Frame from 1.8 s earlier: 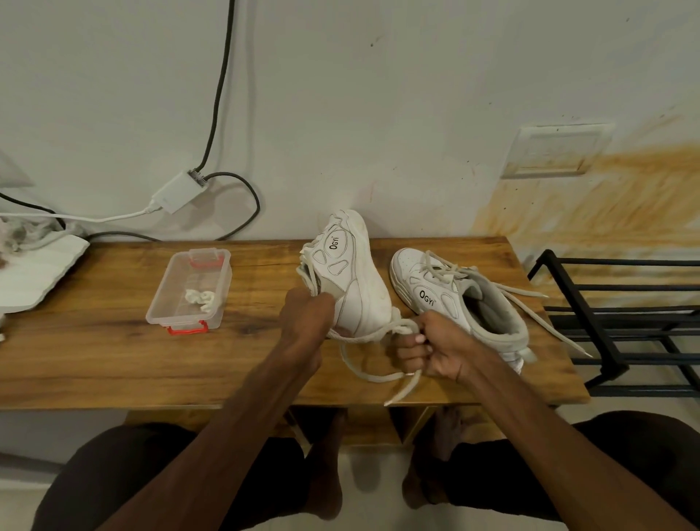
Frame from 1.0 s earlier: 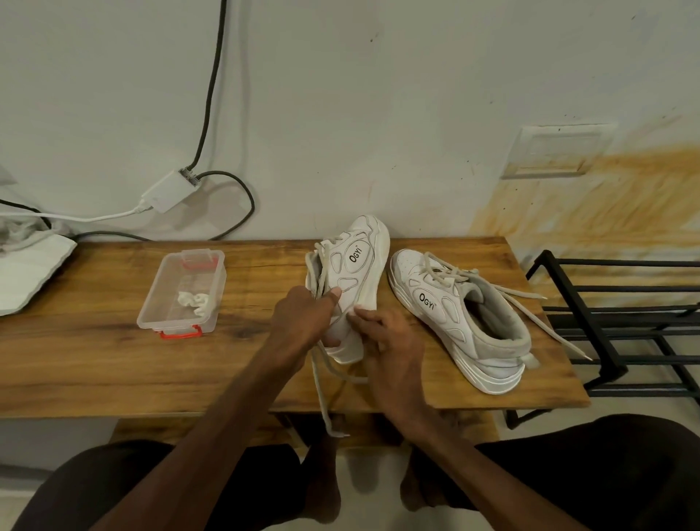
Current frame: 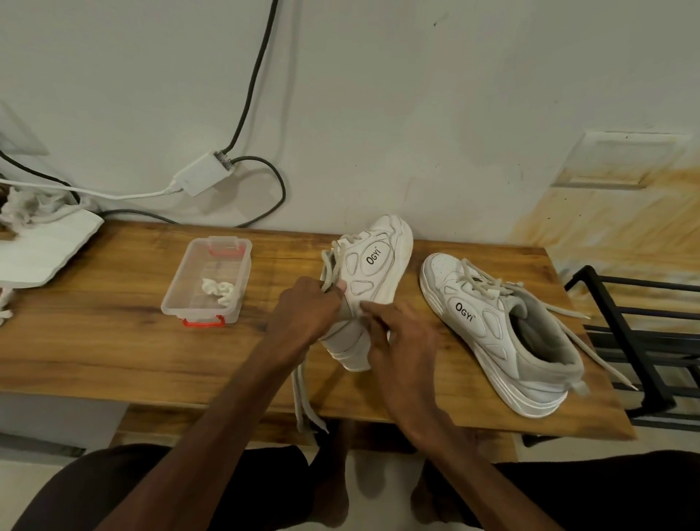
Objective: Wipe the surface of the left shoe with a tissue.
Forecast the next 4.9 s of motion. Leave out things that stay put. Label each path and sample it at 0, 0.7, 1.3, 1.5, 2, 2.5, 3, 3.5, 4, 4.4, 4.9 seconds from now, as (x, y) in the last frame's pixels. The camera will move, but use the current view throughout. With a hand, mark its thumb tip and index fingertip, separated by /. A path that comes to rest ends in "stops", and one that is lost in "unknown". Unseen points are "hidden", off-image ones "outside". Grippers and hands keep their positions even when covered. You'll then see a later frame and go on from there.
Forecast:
white sneaker: (366, 282) (361, 283) (352, 297) (352, 299) (354, 301) (356, 301) (359, 302) (354, 304) (356, 309) (359, 317) (356, 321)
crumpled white tissue: (363, 309) (356, 262) (359, 264) hidden hidden hidden hidden (351, 315) (390, 278) (397, 272) (364, 245)
left hand: (342, 276)/(329, 293) (353, 281)/(326, 300) (327, 249)/(328, 270) (328, 242)/(330, 268) (332, 243)/(331, 281) (328, 253)/(324, 280) (332, 257)/(320, 275) (326, 254)/(313, 273) (368, 272)/(316, 267) (377, 287)/(328, 245) (371, 281)/(344, 252)
right hand: (369, 316)/(363, 299) (362, 268)/(356, 262) (374, 264)/(362, 253) (359, 280)/(346, 268) (359, 283)/(348, 272) (358, 294)/(350, 287) (363, 341)/(352, 325) (368, 316)/(357, 306) (398, 283)/(387, 278) (405, 277)/(394, 268) (378, 277)/(367, 254)

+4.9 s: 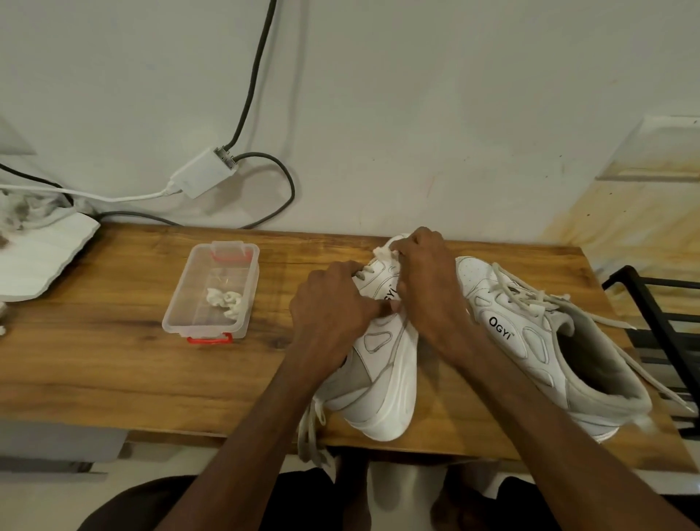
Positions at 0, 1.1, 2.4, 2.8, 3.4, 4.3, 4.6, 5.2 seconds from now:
white sneaker: (378, 339) (385, 355) (367, 359) (345, 348) (339, 346) (341, 339) stops
crumpled white tissue: (385, 252) (399, 255) (408, 263) (391, 247) (375, 239) (373, 276) (373, 289) (382, 308)
left hand: (395, 295)/(363, 260) (412, 305)/(385, 261) (411, 312)/(377, 280) (382, 290)/(351, 274) (372, 289)/(343, 275) stops
right hand: (401, 288)/(388, 262) (411, 254)/(395, 247) (427, 281)/(411, 262) (405, 265)/(390, 246) (395, 260)/(381, 242) (381, 295)/(376, 266) (394, 299)/(381, 272) (390, 351)/(386, 311)

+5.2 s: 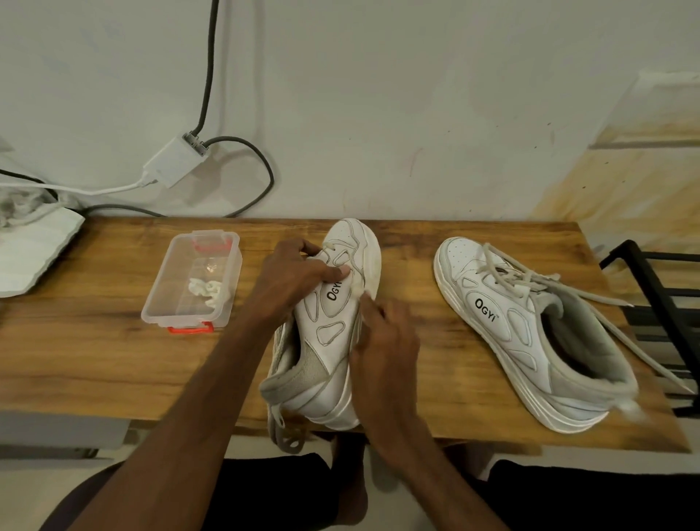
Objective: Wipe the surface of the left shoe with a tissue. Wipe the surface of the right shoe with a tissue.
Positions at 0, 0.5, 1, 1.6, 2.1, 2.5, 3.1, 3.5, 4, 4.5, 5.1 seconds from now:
white sneaker: (328, 323) (332, 317) (348, 311) (332, 299) stops
white sneaker: (532, 331) (532, 331) (532, 331) (532, 331) (527, 335) (517, 327) (495, 313) (472, 307) (462, 308) (465, 303) (462, 299)
crumpled white tissue: (360, 292) (367, 290) (391, 300) (453, 320) (571, 277) (568, 250) (564, 213) (459, 247) (442, 241) (423, 229) (442, 198)
left hand: (351, 272)/(323, 257) (354, 265)/(327, 254) (380, 277)/(334, 268) (422, 249)/(385, 219) (530, 315)/(524, 340) (505, 330)/(514, 332) (532, 343)/(493, 253) (517, 371)/(479, 246) (505, 371)/(454, 243) (496, 369)/(447, 244) (494, 369)/(446, 246)
right hand: (368, 335)/(364, 295) (379, 305)/(368, 287) (395, 314)/(389, 295) (467, 319)/(457, 315) (543, 265)/(558, 295) (509, 298)/(526, 304) (560, 210)/(556, 205) (479, 250)/(464, 239) (446, 239)/(433, 227) (432, 236)/(416, 216) (462, 195)/(441, 189)

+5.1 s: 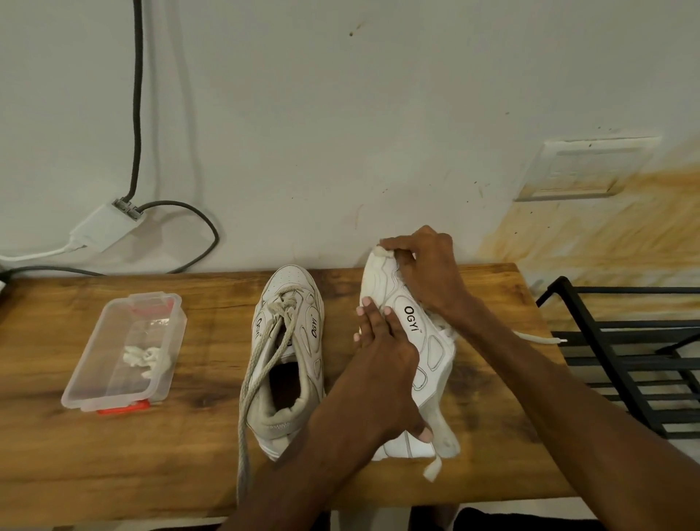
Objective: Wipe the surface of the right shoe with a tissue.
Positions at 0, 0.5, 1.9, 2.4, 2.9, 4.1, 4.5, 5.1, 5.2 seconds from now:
white sneaker: (409, 353) (406, 351) (397, 353) (398, 357) (389, 355) (385, 356) (380, 360) (380, 368) (382, 370)
crumpled white tissue: (384, 253) (385, 249) (380, 267) (356, 288) (397, 265) (377, 274) (397, 288) (362, 329) (364, 334)
left hand: (437, 434)/(387, 305) (429, 433)/(381, 304) (421, 430)/(374, 305) (418, 431)/(380, 309) (414, 426)/(372, 312) (407, 424)/(365, 305) (404, 427)/(365, 326) (410, 452)/(386, 356) (410, 453)/(385, 354)
right hand: (402, 249)/(383, 243) (404, 252)/(385, 242) (388, 263)/(373, 255) (368, 286)/(356, 282) (397, 267)/(386, 262) (382, 272)/(377, 267) (409, 297)/(398, 287) (376, 350)/(357, 324) (377, 348)/(358, 325)

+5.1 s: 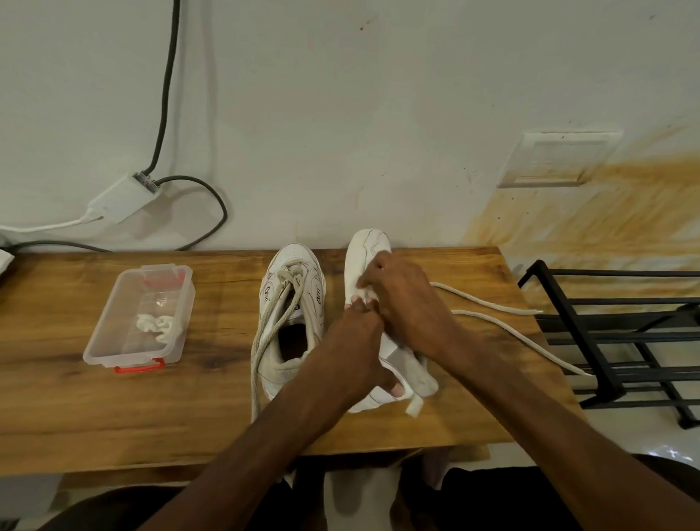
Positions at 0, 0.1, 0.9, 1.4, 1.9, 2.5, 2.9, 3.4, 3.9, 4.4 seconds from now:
white sneaker: (383, 323) (384, 325) (391, 323) (397, 323) (396, 320) (394, 315) (393, 316) (398, 319) (400, 318) (400, 312)
crumpled white tissue: (364, 294) (366, 299) (359, 305) (355, 309) (393, 298) (391, 307) (389, 313) (387, 321) (365, 316) (360, 328)
left hand: (409, 393)/(386, 317) (409, 394)/(386, 315) (396, 389)/(386, 342) (394, 385)/(389, 335) (394, 378)/(394, 314) (399, 392)/(390, 311) (400, 393)/(386, 303) (406, 394)/(404, 335) (394, 390)/(388, 343) (387, 390)/(384, 348)
right hand: (377, 313)/(360, 290) (378, 311)/(361, 290) (380, 322)/(368, 298) (368, 298)/(351, 296) (405, 312)/(390, 296) (402, 345)/(397, 322) (412, 347)/(406, 321) (390, 322)/(383, 298) (378, 320)/(366, 301) (376, 341)/(361, 320)

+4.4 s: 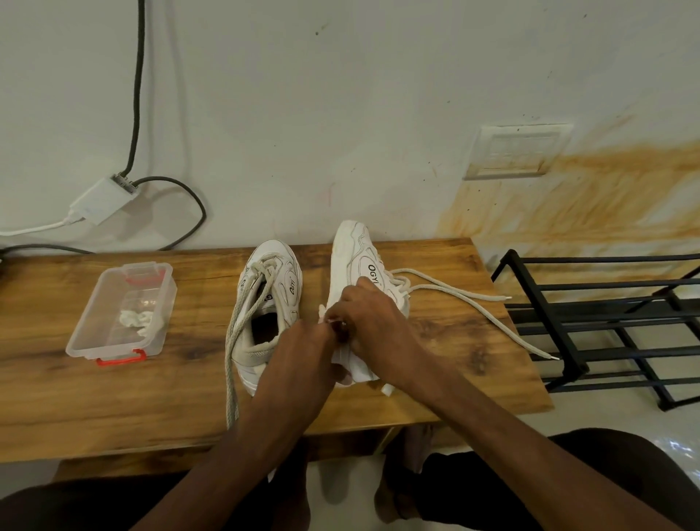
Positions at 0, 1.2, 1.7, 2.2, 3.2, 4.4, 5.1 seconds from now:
crumpled white tissue: (326, 314) hidden hidden hidden hidden (356, 375) (441, 346)
left hand: (352, 371)/(350, 332) (360, 370)/(356, 294) (344, 383)/(352, 300) (345, 379)/(359, 304) (348, 376)/(362, 305) (329, 352)/(361, 306) (411, 348)/(421, 306)
right hand: (341, 326)/(327, 306) (357, 378)/(351, 351) (357, 400)/(344, 376) (379, 370)/(368, 338) (380, 371)/(380, 346) (368, 390)/(367, 364) (449, 352)/(446, 345)

